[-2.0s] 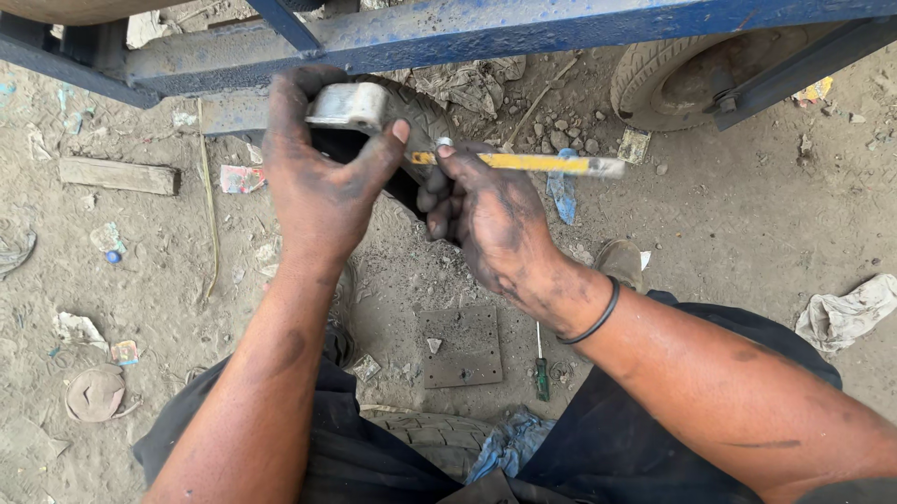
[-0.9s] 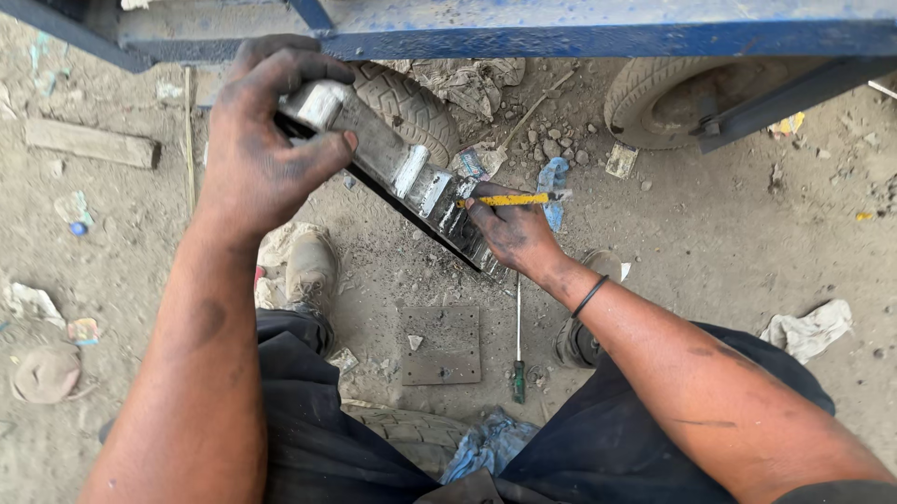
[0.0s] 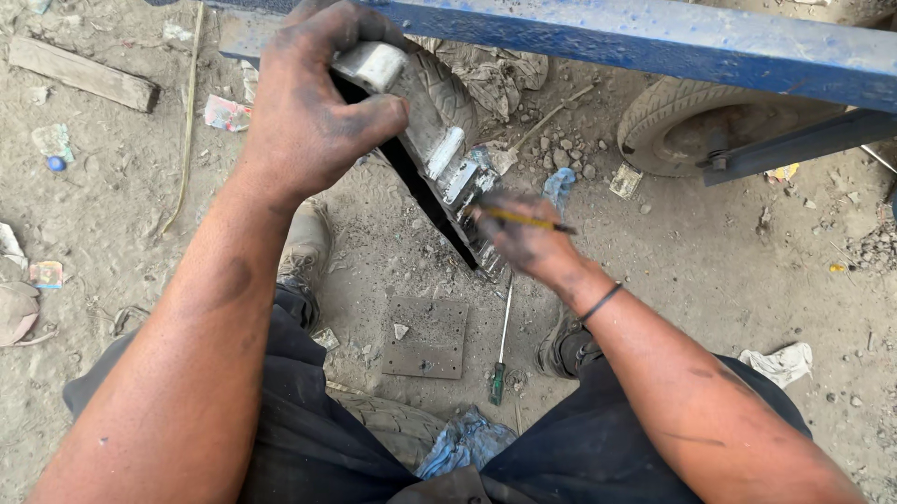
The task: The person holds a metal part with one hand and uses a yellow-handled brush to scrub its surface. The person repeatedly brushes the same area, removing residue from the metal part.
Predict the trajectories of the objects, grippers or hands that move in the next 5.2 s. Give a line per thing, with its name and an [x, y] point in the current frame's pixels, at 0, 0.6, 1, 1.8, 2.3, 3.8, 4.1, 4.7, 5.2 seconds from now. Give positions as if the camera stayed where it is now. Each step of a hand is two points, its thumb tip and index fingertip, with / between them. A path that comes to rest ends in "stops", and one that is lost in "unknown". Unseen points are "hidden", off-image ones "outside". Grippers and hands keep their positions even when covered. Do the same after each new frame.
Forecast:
metal leaf spring assembly: [436, 154] [434, 154] [435, 155] [434, 130] [431, 128] [434, 132] [438, 136] [434, 131] [426, 127]
thin yellow-handled brush: [521, 218] [516, 205] [523, 193] [520, 190] [514, 187] [520, 187] [521, 183] [526, 178] [513, 194]
left hand: [388, 104]/[385, 49] [394, 111]/[389, 47] [391, 107]/[389, 48] [374, 88]/[374, 32] [365, 86]/[363, 33] [368, 87]/[368, 31] [373, 89]/[374, 31] [368, 87]/[365, 37] [358, 84]/[356, 33]
right hand: [474, 211]/[477, 220] [475, 204]/[479, 212] [478, 201]/[479, 208] [470, 176]/[462, 187] [468, 175]/[454, 187] [467, 173]/[456, 185] [470, 168]/[461, 184] [464, 177]/[453, 193] [454, 194]/[448, 202]

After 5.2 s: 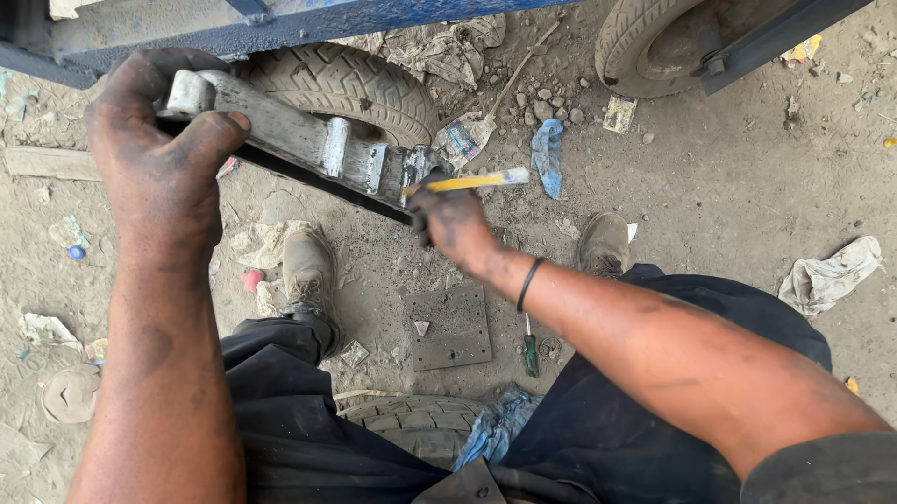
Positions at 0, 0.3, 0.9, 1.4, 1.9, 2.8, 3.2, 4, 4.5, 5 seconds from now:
metal leaf spring assembly: [325, 146] [328, 147] [329, 148] [337, 153] [342, 156] [345, 162] [351, 161] [341, 162] stops
thin yellow-handled brush: [467, 182] [461, 193] [470, 184] [477, 167] [484, 151] [483, 162] [486, 162] [495, 141] [490, 151] [491, 152]
left hand: [235, 123]/[219, 74] [239, 120]/[219, 74] [233, 125]/[217, 68] [245, 132]/[231, 76] [253, 140]/[238, 74] [259, 152]/[247, 84] [259, 152]/[249, 82] [251, 153]/[237, 84] [258, 153]/[243, 83] [260, 152]/[247, 83]
right hand: [407, 197]/[404, 206] [412, 192]/[406, 210] [412, 194]/[407, 215] [416, 171]/[411, 191] [432, 163]/[428, 179] [427, 165]/[420, 177] [430, 159]/[422, 169] [443, 164]/[441, 170] [439, 166]/[439, 181] [440, 164]/[435, 183]

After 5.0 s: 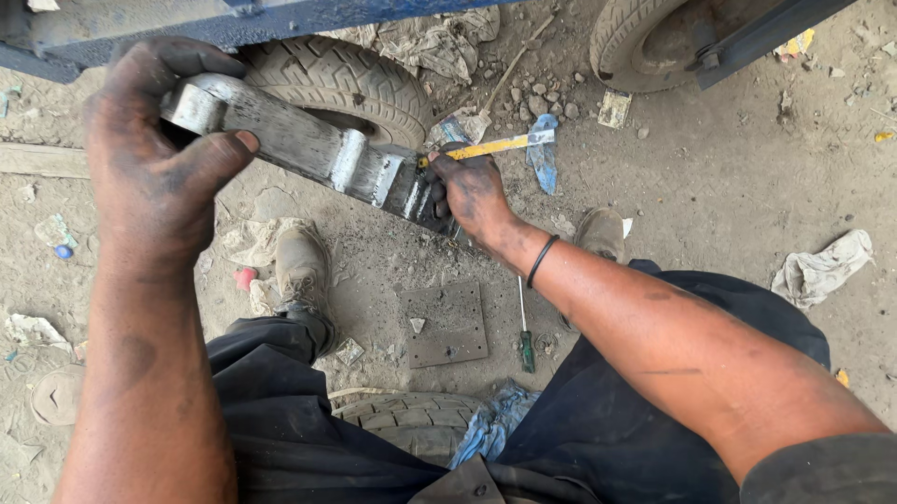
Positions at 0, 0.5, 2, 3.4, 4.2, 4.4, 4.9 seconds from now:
metal leaf spring assembly: [336, 158] [342, 159] [328, 160] [331, 169] [332, 178] [336, 173] [342, 179]
thin yellow-handled brush: [486, 147] [488, 143] [485, 145] [489, 127] [489, 134] [494, 132] [496, 131]
left hand: [248, 149]/[233, 77] [253, 142]/[235, 77] [246, 148]/[228, 86] [254, 162]/[236, 91] [254, 171]/[241, 99] [258, 168]/[240, 97] [268, 176]/[256, 103]
right hand: [435, 160]/[430, 180] [444, 164]/[440, 161] [435, 158]/[435, 177] [446, 158]/[442, 168] [442, 154]/[443, 165] [449, 161]/[448, 170] [455, 166]/[456, 167]

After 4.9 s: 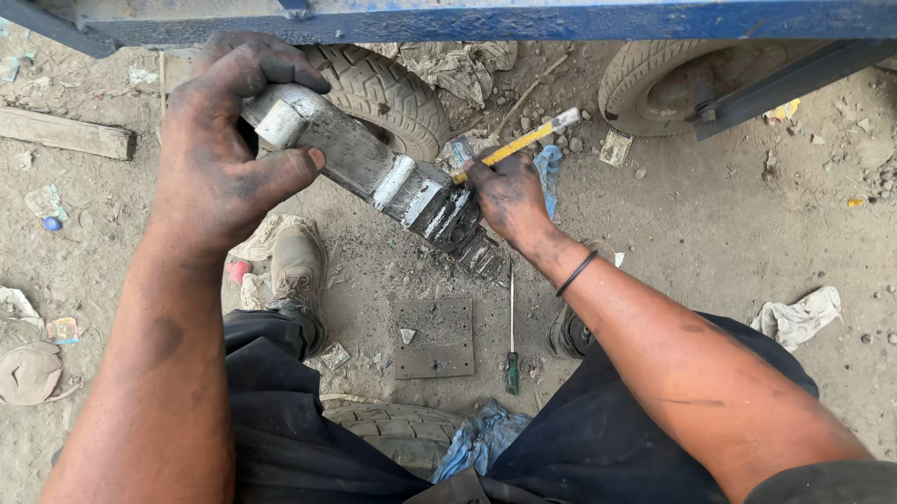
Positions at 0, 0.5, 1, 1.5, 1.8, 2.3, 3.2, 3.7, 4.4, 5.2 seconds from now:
metal leaf spring assembly: [384, 176] [379, 172] [373, 174] [380, 173] [385, 173] [385, 174] [362, 151] [346, 141] [386, 166] [396, 161]
thin yellow-handled brush: [516, 146] [508, 142] [497, 164] [495, 190] [494, 185] [525, 150] [490, 182] [490, 222] [482, 226] [504, 220]
left hand: [315, 166]/[311, 94] [308, 160]/[301, 86] [301, 161]/[296, 88] [311, 157]/[308, 85] [315, 156]/[313, 85] [317, 154]/[312, 84] [285, 114]/[277, 50] [254, 102]/[248, 52] [335, 107]/[322, 71] [358, 101]/[343, 59]
right hand: [473, 175]/[472, 176] [462, 173]/[467, 183] [447, 187]/[456, 188] [469, 179]/[473, 183] [467, 178]/[474, 184] [484, 167]/[488, 173] [499, 210]/[486, 203] [503, 237]/[492, 223] [494, 236]/[486, 231] [518, 225]/[506, 221]

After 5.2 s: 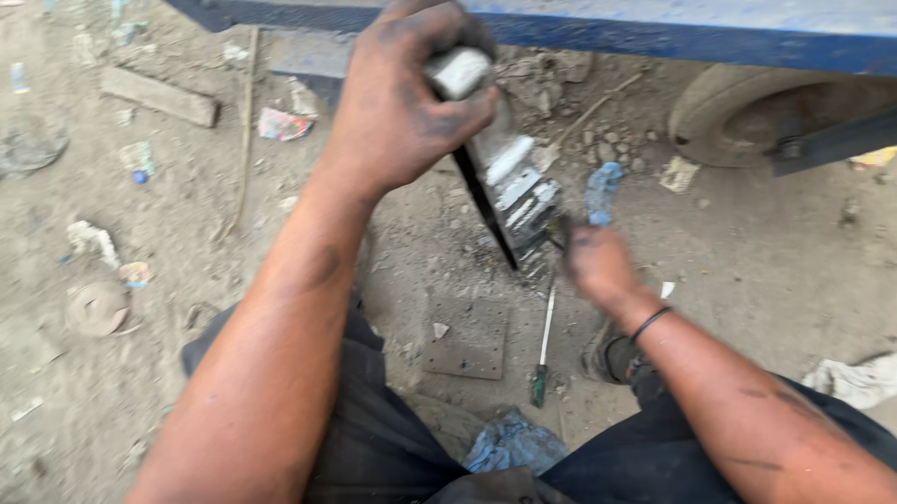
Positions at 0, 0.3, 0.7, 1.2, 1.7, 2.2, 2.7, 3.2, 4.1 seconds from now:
thin yellow-handled brush: [561, 231] [560, 223] [559, 211] hidden hidden hidden [634, 268] [644, 263] [530, 232]
left hand: [479, 94]/[475, 53] [481, 89]/[469, 52] [472, 92]/[476, 52] [482, 103]/[481, 66] [470, 98]/[470, 69] [481, 95]/[475, 65] [483, 102]/[480, 72] [490, 99]/[475, 66] [452, 89]/[447, 56]
right hand: [575, 238]/[563, 233] [550, 244]/[547, 243] [589, 230]/[578, 228] [576, 237]/[569, 236] [589, 241]/[572, 237] [577, 241]/[562, 241] [581, 237]/[568, 219] [580, 239]/[566, 222] [537, 239]/[533, 239]

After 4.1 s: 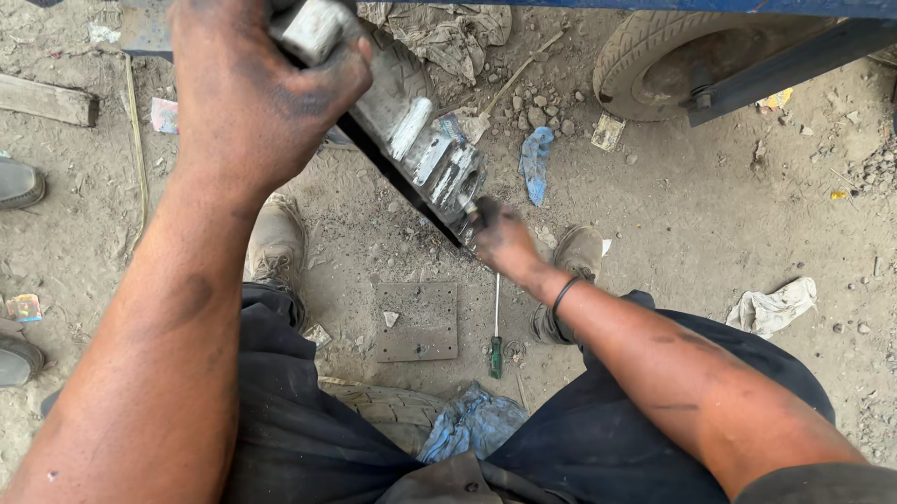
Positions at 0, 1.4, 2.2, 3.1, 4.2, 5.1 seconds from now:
metal leaf spring assembly: [401, 126] [401, 122] [375, 109] [387, 116] [376, 114] [389, 116]
thin yellow-handled brush: [469, 207] [469, 178] [484, 253] hidden hidden hidden
left hand: [340, 56]/[324, 15] [336, 59]/[316, 20] [296, 42]/[281, 2] [306, 53]/[298, 15] [294, 45]/[280, 22] [302, 58]/[288, 32]
right hand: [477, 214]/[474, 214] [458, 197]/[460, 199] [469, 197]/[462, 230] [456, 192]/[457, 219] [459, 190]/[459, 218] [467, 181]/[462, 180]

